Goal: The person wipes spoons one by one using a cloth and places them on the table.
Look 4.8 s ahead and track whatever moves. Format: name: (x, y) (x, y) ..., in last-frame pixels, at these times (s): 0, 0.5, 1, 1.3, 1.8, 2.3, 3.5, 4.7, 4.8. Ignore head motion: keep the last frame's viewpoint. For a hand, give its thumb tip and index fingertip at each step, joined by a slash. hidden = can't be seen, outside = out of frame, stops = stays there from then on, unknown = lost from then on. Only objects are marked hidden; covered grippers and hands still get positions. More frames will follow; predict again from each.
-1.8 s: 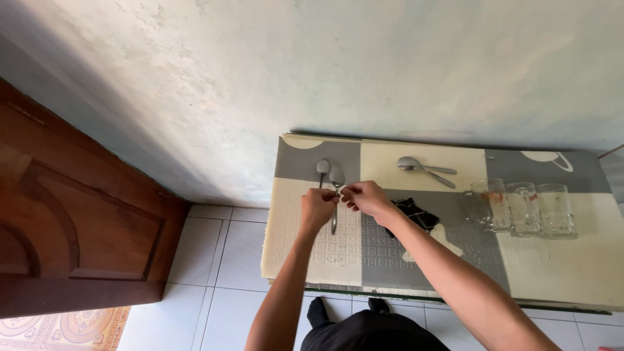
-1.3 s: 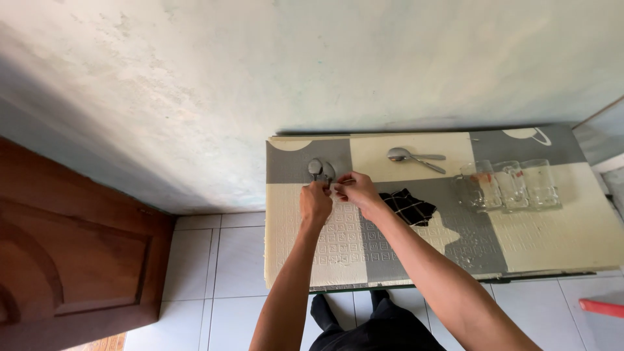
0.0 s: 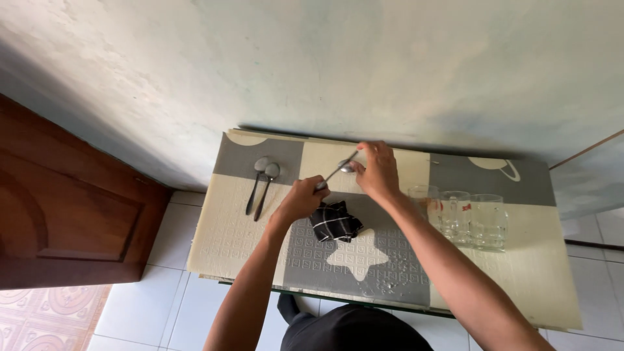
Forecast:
metal spoon: (337, 170) (295, 169) (306, 183) (309, 186) (317, 177) (316, 177) (309, 154) (309, 161) (318, 162)
black checked cloth: (335, 222) (329, 167) (320, 165) (323, 172) (336, 167) (337, 166) (319, 201) (362, 154) (348, 139)
left hand: (327, 190)/(325, 190) (287, 180)/(296, 189) (301, 181)/(308, 196) (307, 179)/(314, 194) (312, 183)/(317, 197) (311, 186)/(316, 196) (317, 188)/(310, 177) (305, 170)/(306, 178) (312, 172)/(313, 182)
right hand: (348, 167)/(356, 155) (323, 175)/(328, 151) (318, 174)/(325, 150) (320, 178)/(330, 154) (328, 172)/(340, 158) (332, 167)/(346, 148) (328, 203)/(331, 168) (356, 162)/(356, 154) (349, 162)/(338, 142)

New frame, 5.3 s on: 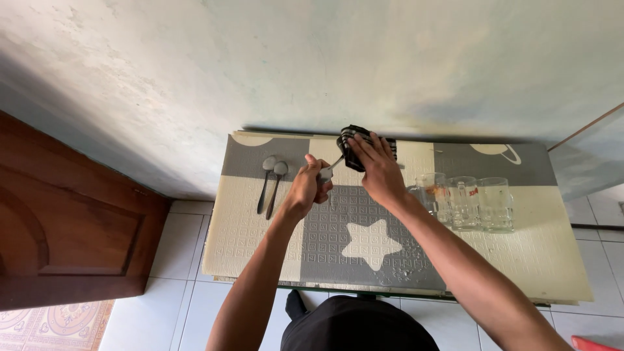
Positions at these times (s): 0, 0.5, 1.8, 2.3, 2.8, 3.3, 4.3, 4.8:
metal spoon: (336, 163) (320, 182) (336, 172) (336, 174) (337, 175) (334, 170) (336, 163) (332, 155)
black checked cloth: (361, 147) (339, 178) (352, 175) (348, 168) (353, 156) (351, 159) (354, 161) (353, 151)
left hand: (306, 151)/(331, 173) (297, 149)/(325, 181) (329, 175)/(325, 191) (332, 182)/(330, 194) (333, 177)/(338, 187) (328, 174)/(335, 177) (335, 169)/(338, 174) (330, 161)/(333, 166)
right hand: (366, 163)/(347, 143) (336, 178)/(336, 171) (368, 149)/(349, 155) (345, 190)/(338, 168) (342, 153)/(359, 127) (345, 159)/(352, 144) (348, 171)/(351, 169) (341, 160)/(342, 161)

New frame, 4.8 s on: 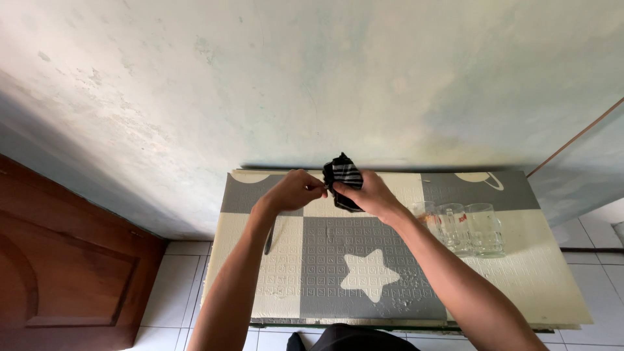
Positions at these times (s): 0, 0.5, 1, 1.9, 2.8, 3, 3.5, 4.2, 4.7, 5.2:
metal spoon: (325, 186) (317, 179) hidden hidden hidden hidden (317, 207) stops
black checked cloth: (343, 181) (345, 170) (328, 180) (328, 175) (335, 194) (330, 201) (325, 191) (329, 208) stops
left hand: (323, 191)/(326, 196) (308, 186)/(310, 190) (322, 189)/(321, 195) (324, 198)/(323, 201) (328, 208)/(326, 212) (319, 216)/(318, 220) (312, 211)/(315, 213) stops
right hand: (332, 190)/(334, 191) (335, 176)/(339, 174) (327, 170)/(335, 161) (326, 167)/(331, 157) (331, 177)/(329, 179) (327, 184)/(330, 183) (328, 177)/(327, 176) (328, 199)/(330, 187) stops

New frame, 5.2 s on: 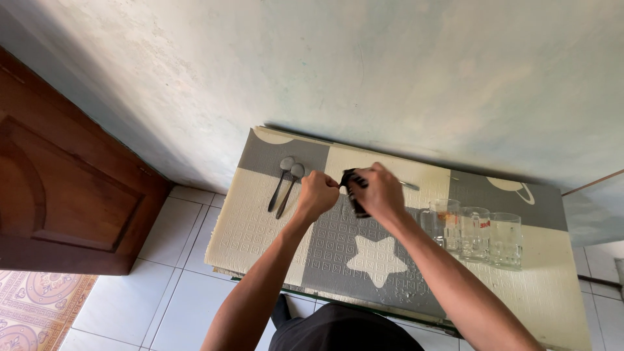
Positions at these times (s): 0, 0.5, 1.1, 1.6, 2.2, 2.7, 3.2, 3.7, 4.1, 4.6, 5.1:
metal spoon: (339, 186) (340, 185) (348, 179) (342, 174) (339, 179) (337, 192) (346, 177) (354, 179) (350, 195) (349, 182) (331, 142)
black checked cloth: (355, 191) (354, 189) (361, 178) (350, 173) (355, 172) (353, 174) (379, 159) (362, 170) (353, 183) (355, 178) (355, 170)
left hand: (331, 189)/(338, 187) (334, 187)/(338, 188) (340, 187)/(344, 187) (331, 182)/(333, 182) (327, 185)/(330, 184) (335, 183)/(339, 190) (340, 181)/(348, 185) (346, 173)/(330, 186) (344, 158)/(343, 155) (338, 140)/(332, 141) (332, 135)/(325, 136)
right hand: (355, 182)/(360, 170) (355, 178)/(359, 165) (390, 154)/(361, 158) (368, 164)/(353, 164) (372, 165)/(359, 164) (354, 185)/(348, 171) (381, 166)/(378, 161) (357, 168)/(356, 164) (344, 189)/(343, 182) (364, 160)/(345, 159) (348, 159)/(344, 169)

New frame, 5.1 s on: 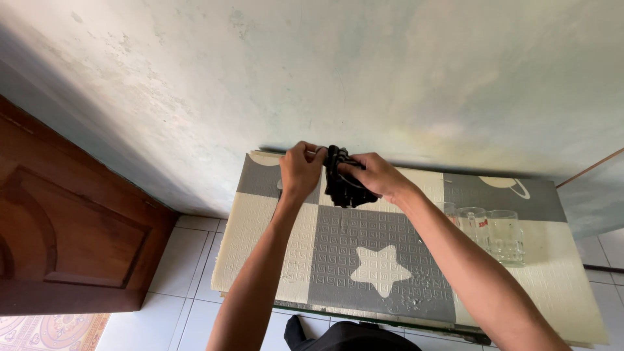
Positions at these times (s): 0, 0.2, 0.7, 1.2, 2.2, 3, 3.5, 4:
metal spoon: (323, 156) (320, 158) (323, 164) (324, 164) (324, 172) (326, 173) (316, 183) (314, 181)
black checked cloth: (347, 179) (348, 189) (350, 196) (349, 197) (345, 201) (347, 200) (340, 212) (336, 212)
left hand: (323, 149)/(317, 151) (310, 141)/(303, 143) (310, 148)/(305, 150) (315, 150)/(313, 153) (314, 157)/(311, 160) (323, 163)/(322, 165) (304, 159)/(306, 162) (301, 162)/(302, 165)
right hand: (340, 170)/(337, 180) (339, 177)/(338, 185) (342, 185)/(339, 190) (341, 185)/(340, 195) (338, 191)/(337, 201) (337, 190)/(337, 201) (330, 203)/(334, 213) (329, 203)/(331, 211)

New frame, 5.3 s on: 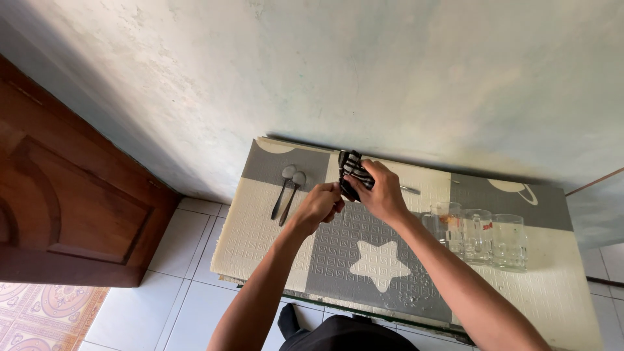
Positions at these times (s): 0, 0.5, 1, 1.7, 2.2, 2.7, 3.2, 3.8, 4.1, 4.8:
metal spoon: (339, 192) (329, 205) (340, 206) (270, 200) (269, 191) (268, 194) (268, 194) (267, 194) (266, 192) (266, 184)
black checked cloth: (354, 175) (343, 183) (353, 198) (337, 213) (353, 210) (353, 210) (353, 210) (353, 210) (353, 210) (368, 225)
left hand: (334, 181)/(348, 200) (309, 169)/(342, 210) (323, 174)/(343, 218) (268, 187)/(273, 185) (268, 183)/(268, 179) (266, 187)/(261, 181) (264, 188)/(258, 183) (264, 196)/(257, 187) (266, 195)/(258, 184) (368, 189)/(383, 172)
right hand: (350, 175)/(353, 167) (337, 191)/(341, 192) (339, 192)/(343, 200) (328, 212)/(334, 194) (285, 194)/(286, 199) (281, 197)/(284, 200) (291, 197)/(298, 203) (290, 199)/(294, 195) (290, 197)/(296, 195) (371, 227)/(392, 201)

